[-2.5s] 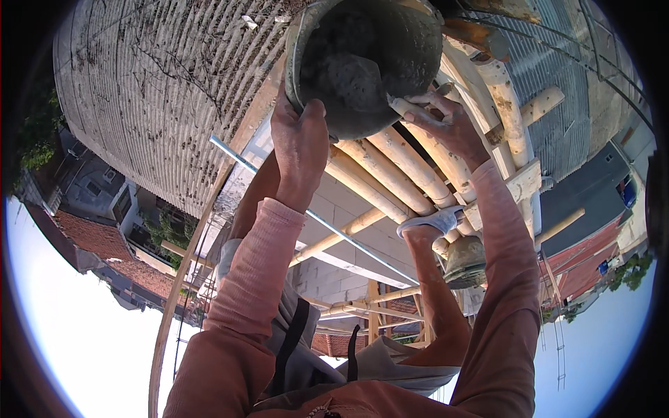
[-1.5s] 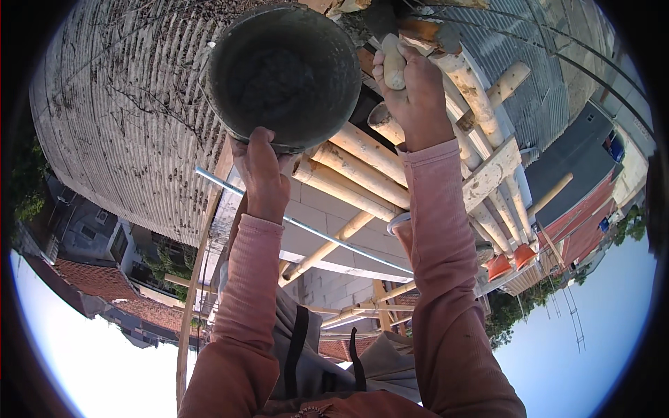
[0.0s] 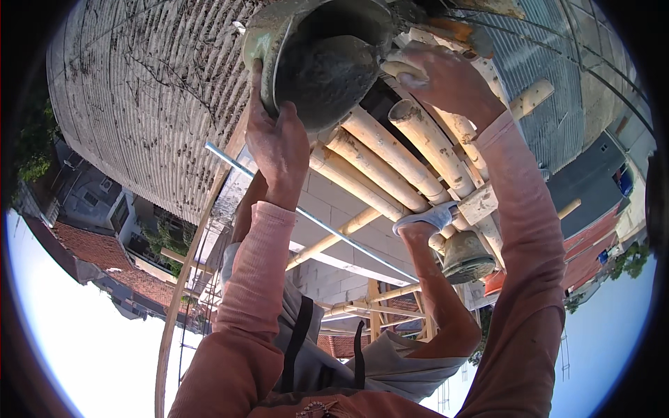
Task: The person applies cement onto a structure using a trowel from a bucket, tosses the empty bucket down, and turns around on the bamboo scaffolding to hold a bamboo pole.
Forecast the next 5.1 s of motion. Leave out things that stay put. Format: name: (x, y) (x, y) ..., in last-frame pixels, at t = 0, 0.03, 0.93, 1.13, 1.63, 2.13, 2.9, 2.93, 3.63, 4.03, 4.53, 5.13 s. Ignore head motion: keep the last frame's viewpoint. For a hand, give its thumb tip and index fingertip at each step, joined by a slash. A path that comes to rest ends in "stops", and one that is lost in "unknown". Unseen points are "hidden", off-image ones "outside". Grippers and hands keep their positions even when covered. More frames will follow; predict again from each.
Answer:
dark green cement bucket: (319, 61) (319, 61) (333, 59) (303, 66) (299, 60) (291, 64) (302, 63) (303, 63) (273, 59) (293, 61) (292, 61) (299, 66)
wooden-handled trowel: (366, 63) (367, 67) (376, 100) (395, 116) (428, 85) (403, 66) (413, 45) (417, 44) (381, 32) (382, 62) (405, 66) (420, 48)
left hand: (285, 103)/(262, 63) (285, 104)/(261, 63) (294, 107)/(290, 85) (281, 115)/(266, 100) (283, 109)/(280, 100) (278, 110)/(277, 103) (283, 110)/(281, 103) (284, 110)/(282, 103) (265, 107)/(258, 97) (276, 109)/(270, 99) (276, 108)/(276, 102) (279, 108)/(285, 105)
right hand: (403, 75)/(398, 49) (402, 80)/(398, 54) (410, 136)/(401, 122) (427, 159)/(416, 142) (456, 118)/(435, 112) (418, 83)/(407, 86) (428, 59)/(416, 59) (432, 54)/(418, 55) (406, 33)/(373, 31) (397, 69)/(371, 81) (426, 78)/(443, 65) (433, 70)/(448, 67)

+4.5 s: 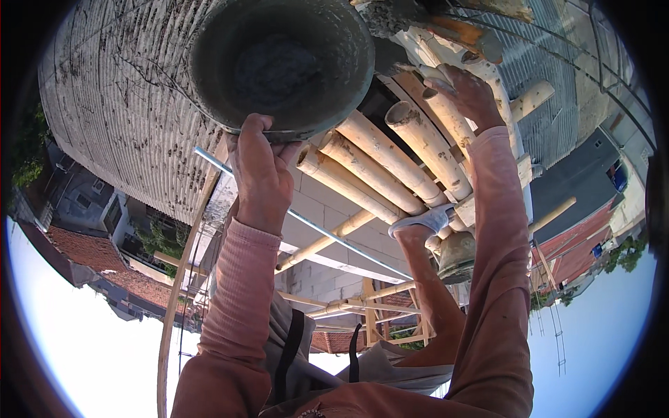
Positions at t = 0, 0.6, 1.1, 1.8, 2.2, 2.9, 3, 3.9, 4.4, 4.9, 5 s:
dark green cement bucket: (281, 63) (289, 69) (296, 65) (295, 65) (286, 63) (308, 59) (321, 59) (320, 62) (324, 64) (301, 54) (275, 55)
wooden-handled trowel: (402, 65) (418, 46) (412, 50) (411, 37) (403, 30) (401, 97) (384, 69) (392, 41) (348, 84) (353, 95) (365, 107)
left hand: (264, 116)/(264, 108) (268, 116)/(274, 112) (273, 111)/(277, 109) (273, 115)/(276, 112) (268, 115)/(274, 110) (276, 112)/(263, 85) (279, 109)/(266, 80) (277, 108)/(246, 68) (267, 109)/(245, 65) (265, 106)/(255, 86) (257, 110)/(243, 92)
right hand: (425, 79)/(442, 65) (432, 70)/(447, 66) (422, 56)/(420, 68) (418, 57)/(425, 69) (426, 28)/(390, 27) (424, 153)/(439, 132) (410, 122)/(424, 101) (425, 77)/(422, 59) (389, 99)/(389, 80) (399, 135)/(388, 119) (410, 151)/(396, 133)

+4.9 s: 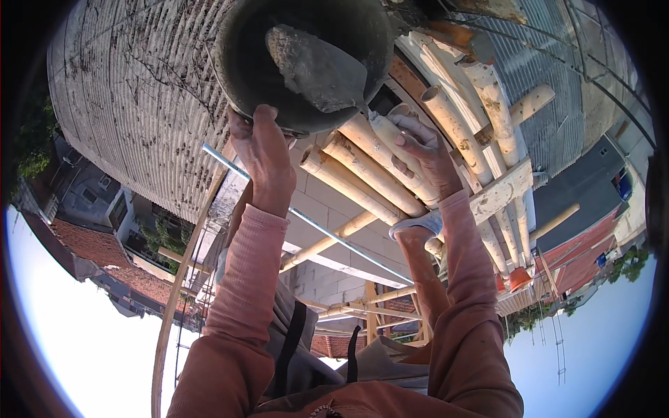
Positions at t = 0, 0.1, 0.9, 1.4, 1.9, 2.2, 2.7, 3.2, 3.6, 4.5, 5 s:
dark green cement bucket: (304, 57) (280, 58) (279, 57) (304, 53) (316, 57) (304, 61) (305, 54) (298, 48) (262, 49) (279, 54) (283, 55)
wooden-handled trowel: (353, 96) (364, 107) (415, 96) (315, 47) (328, 42) (352, 63) (360, 49) (326, 81) (402, 117) (377, 125) (328, 94)
left hand: (270, 105)/(262, 86) (262, 108)/(250, 91) (264, 110)/(244, 95) (276, 104)/(265, 78) (272, 103)/(267, 80) (267, 103)/(257, 76) (267, 103)/(239, 63) (257, 97)/(254, 82) (251, 100)/(231, 88) (265, 103)/(247, 89) (256, 105)/(247, 83)
right hand: (396, 134)/(386, 119) (405, 149)/(394, 133) (435, 145)/(422, 127) (329, 101)/(333, 78) (380, 106)/(372, 82) (397, 109)/(387, 88) (395, 68)/(393, 44) (379, 107)/(367, 95) (447, 165)/(429, 148) (410, 182)/(413, 157) (371, 117)/(362, 99)

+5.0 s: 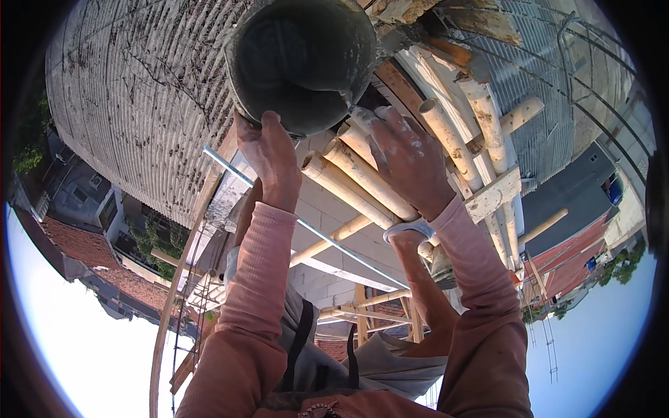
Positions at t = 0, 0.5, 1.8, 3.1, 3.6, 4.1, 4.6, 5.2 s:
dark green cement bucket: (302, 65) (296, 66) (263, 116) (317, 168) (301, 148) (304, 144) (321, 146) (373, 136)
wooden-handled trowel: (343, 104) (321, 81) (436, 35) hidden hidden hidden hidden hidden
left hand: (274, 110)/(265, 88) (257, 112)/(235, 86) (237, 156)/(224, 150) (298, 304)/(279, 261) (254, 292)/(233, 241) (274, 299)/(251, 245) (291, 297)/(246, 226) (429, 377)/(437, 310)
right hand: (380, 128)/(374, 111) (356, 110)/(356, 82) (453, 65)/(437, 57) (559, 178)/(550, 182) (573, 186)/(563, 180) (554, 240)/(548, 231) (436, 333)/(438, 314) (435, 355)/(431, 339)

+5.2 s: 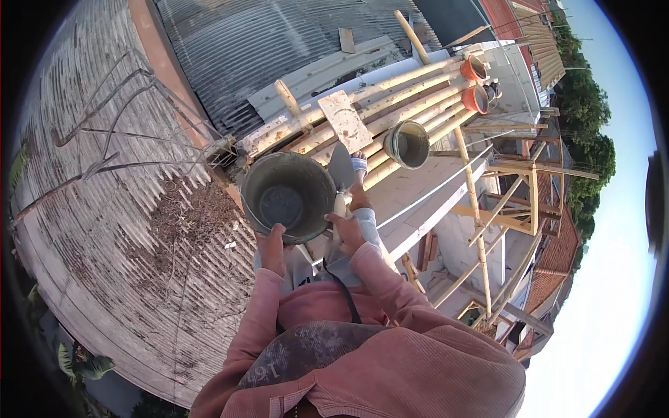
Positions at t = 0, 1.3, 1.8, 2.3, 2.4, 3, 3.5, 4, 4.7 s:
dark green cement bucket: (289, 198) (415, 148) (415, 148) (415, 148) (415, 148) (415, 148) (414, 156) (412, 150) (430, 162)
wooden-handled trowel: (341, 186) (410, 143) (346, 181) (335, 193) (328, 203) (332, 198) stops
stack of green buckets: (407, 144) (407, 144) (407, 144) (407, 144) (407, 144) (407, 144) (405, 151) (405, 145) (429, 153)
left hand: (286, 226)/(273, 217) (265, 264)/(242, 260) (269, 297)/(251, 294) (262, 304)/(243, 296) (253, 306)/(236, 304) (357, 140)/(379, 136) (432, 134)/(448, 133) (341, 131)/(342, 135) (369, 96)/(351, 88)
right hand: (330, 211)/(331, 209) (399, 171)/(403, 173) (348, 188)/(346, 194) (328, 201)/(327, 208) (324, 206)/(328, 211) (408, 166)/(401, 173) (406, 163)/(398, 161) (404, 164)/(395, 161) (425, 182)/(419, 182)

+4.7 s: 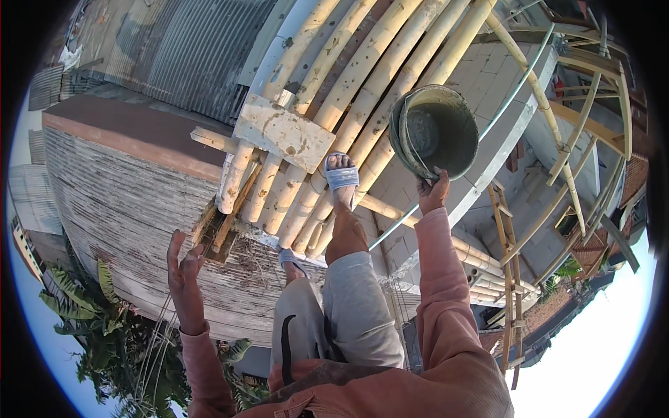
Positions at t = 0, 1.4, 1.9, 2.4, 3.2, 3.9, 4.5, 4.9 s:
dark green cement bucket: (439, 133) (540, 193) (539, 180) (565, 146) (529, 80) (464, 76) (421, 71) (423, 55)
stack of green buckets: (422, 134) (515, 182) (511, 166) (538, 134) (508, 71) (452, 72) (416, 81) (418, 62)
right hand: (442, 166)/(434, 164) (509, 227)/(499, 224) (503, 215)/(491, 208) (538, 169)/(525, 166) (514, 90)/(502, 97) (448, 81)/(439, 86) (412, 80)/(419, 90) (413, 66)/(418, 76)

